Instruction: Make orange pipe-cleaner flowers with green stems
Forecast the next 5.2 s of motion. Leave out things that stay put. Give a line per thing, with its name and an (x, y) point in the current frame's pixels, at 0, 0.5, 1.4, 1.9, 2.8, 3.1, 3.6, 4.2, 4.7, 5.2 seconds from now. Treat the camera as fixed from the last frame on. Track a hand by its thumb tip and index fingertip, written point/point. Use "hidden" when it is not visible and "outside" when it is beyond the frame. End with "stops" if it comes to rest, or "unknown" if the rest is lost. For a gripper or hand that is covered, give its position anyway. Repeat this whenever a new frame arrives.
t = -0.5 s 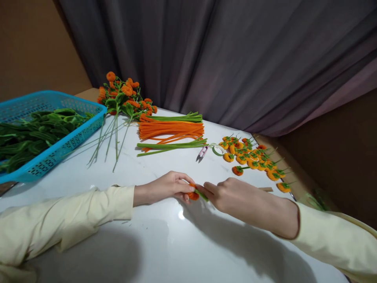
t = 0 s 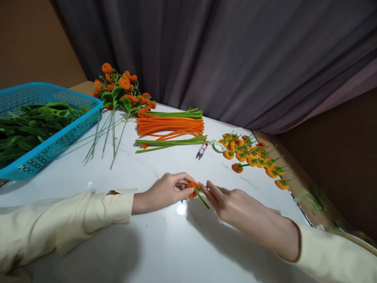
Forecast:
orange pipe-cleaner flower with green stem: (194, 190) (194, 191) (195, 191) (196, 191) (198, 193) (197, 192) (199, 195) (193, 186) (190, 179) (193, 177)
wooden stick: hidden hidden hidden hidden (252, 233) (251, 237) (257, 241) (233, 214) (229, 210) (220, 203)
left hand: (196, 191)/(198, 188) (195, 191)/(197, 189) (194, 194)/(199, 190) (193, 195)/(200, 190) (198, 207)/(206, 187) (199, 203)/(206, 186) (199, 192)/(203, 190) (202, 183)/(198, 182) (199, 175)/(193, 174) (196, 175)/(195, 172)
right hand: (223, 198)/(203, 189) (224, 206)/(202, 192) (225, 210)/(200, 196) (215, 211)/(197, 201) (207, 202)/(197, 196) (205, 201)/(194, 195) (209, 205)/(199, 201) (205, 194)/(193, 191) (206, 190)/(195, 182) (205, 179)/(202, 173)

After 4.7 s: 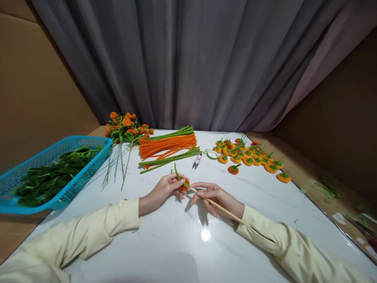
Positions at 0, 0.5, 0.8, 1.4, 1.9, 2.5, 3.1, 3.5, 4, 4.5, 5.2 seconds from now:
orange pipe-cleaner flower with green stem: (184, 186) (186, 184) (188, 189) (192, 197) (190, 195) (190, 195) (189, 192) (190, 195) (190, 199) (191, 202) (193, 196)
wooden stick: (217, 205) (211, 201) (207, 198) (199, 186) (198, 185) (198, 185) (199, 186) (199, 186) (202, 191) (198, 186) (212, 202)
left hand: (189, 180)/(188, 181) (187, 181)/(189, 180) (191, 185)/(192, 188) (195, 193)/(194, 195) (193, 190)/(192, 189) (194, 191)/(194, 190) (191, 190)/(193, 186) (193, 192)/(195, 191) (196, 194)/(193, 198) (197, 194)/(196, 198) (191, 195)/(196, 190)
right hand: (198, 192)/(190, 188) (197, 183)/(196, 180) (195, 192)/(194, 187) (194, 191)/(198, 197) (196, 196)/(193, 195) (195, 196)/(194, 197) (193, 194)/(196, 200) (194, 194)/(194, 199) (204, 212)/(197, 213) (200, 202)/(195, 202) (197, 199)/(199, 206)

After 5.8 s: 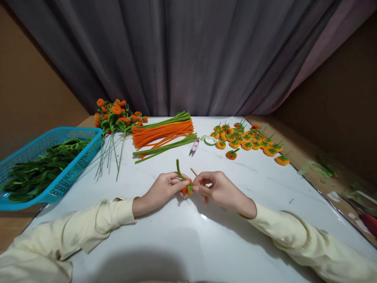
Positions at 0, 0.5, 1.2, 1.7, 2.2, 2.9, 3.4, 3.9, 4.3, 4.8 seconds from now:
wooden stick: (207, 188) (210, 189) (204, 185) (201, 177) (198, 176) (199, 176) (209, 190) (209, 192) (204, 188) (204, 187)
left hand: (192, 181)/(192, 183) (185, 184)/(181, 185) (188, 184)/(187, 189) (188, 180)/(188, 179) (191, 185)/(195, 186) (196, 190)/(200, 185) (190, 179)/(193, 178) (189, 180)/(190, 181) (194, 190)/(194, 190) (192, 183)/(192, 186)
right hand: (192, 188)/(195, 191) (197, 184)/(197, 185) (189, 189)/(191, 192) (193, 182)/(195, 186) (191, 184)/(193, 191) (197, 190)/(199, 193) (202, 168)/(206, 182) (202, 175)/(208, 184) (193, 190)/(198, 191) (198, 187)/(198, 193)

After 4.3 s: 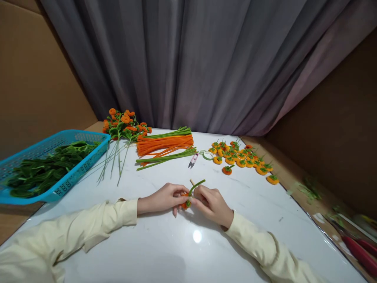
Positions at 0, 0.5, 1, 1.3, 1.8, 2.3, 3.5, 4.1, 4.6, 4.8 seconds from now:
orange pipe-cleaner flower with green stem: (186, 201) (187, 196) (186, 195) (187, 196) (187, 200) (188, 194) (186, 188) (185, 184) (185, 188) (187, 188)
wooden stick: (202, 197) (202, 197) (201, 197) (199, 192) (196, 188) (200, 193) (198, 191) (207, 186) (211, 204) (214, 199)
left hand: (192, 199)/(192, 200) (191, 192)/(191, 195) (193, 198)/(192, 194) (192, 200)/(191, 196) (194, 204)/(192, 200) (190, 192)/(194, 192) (186, 188)/(190, 186) (186, 184)/(188, 180) (187, 187)/(187, 182) (188, 188)/(184, 184)
right hand: (192, 199)/(196, 201) (196, 197)/(196, 203) (195, 196)/(194, 201) (198, 200)/(198, 207) (191, 198)/(190, 205) (194, 193)/(193, 189) (198, 194)/(197, 196) (208, 189)/(200, 185) (194, 190)/(188, 182) (193, 187)/(190, 184)

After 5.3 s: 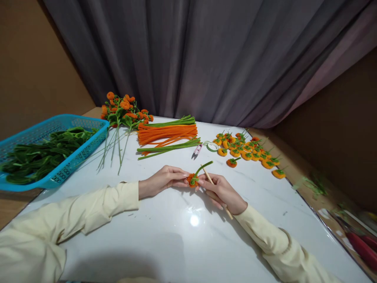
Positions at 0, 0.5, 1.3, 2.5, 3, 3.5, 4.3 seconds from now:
wooden stick: (217, 192) (215, 192) (219, 186) (210, 188) (207, 191) (212, 189) (213, 188)
left hand: (190, 177)/(193, 178) (191, 179)/(192, 180) (193, 181)/(192, 185) (193, 189)/(198, 184) (194, 189)/(191, 192) (192, 189)/(196, 188) (191, 190)/(191, 190)
right hand: (197, 180)/(197, 184) (197, 184)/(198, 185) (200, 182)/(203, 183) (202, 187)/(198, 188) (202, 190)/(195, 190) (205, 187)/(198, 189) (205, 187)/(200, 192)

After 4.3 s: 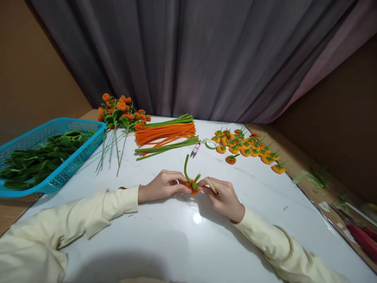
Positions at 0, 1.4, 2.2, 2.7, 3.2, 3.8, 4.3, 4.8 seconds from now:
orange pipe-cleaner flower with green stem: (193, 186) (194, 182) (193, 189) (196, 185) (196, 185) (194, 186) (191, 181) (187, 181)
wooden stick: (211, 186) (212, 188) (215, 196) (218, 206) (213, 207) (216, 182) (216, 193) (218, 188)
left hand: (190, 189)/(190, 189) (192, 183)/(194, 182) (188, 196)/(191, 188) (187, 189)/(194, 185) (187, 189)/(194, 187) (190, 183)/(191, 181) (190, 178)/(196, 175) (189, 175)/(192, 179)
right hand: (203, 185)/(199, 191) (205, 185)/(198, 186) (202, 190)/(193, 187) (207, 193)/(198, 185) (208, 193)/(196, 185) (198, 189)/(197, 188) (195, 179)/(195, 180) (201, 182)/(198, 171)

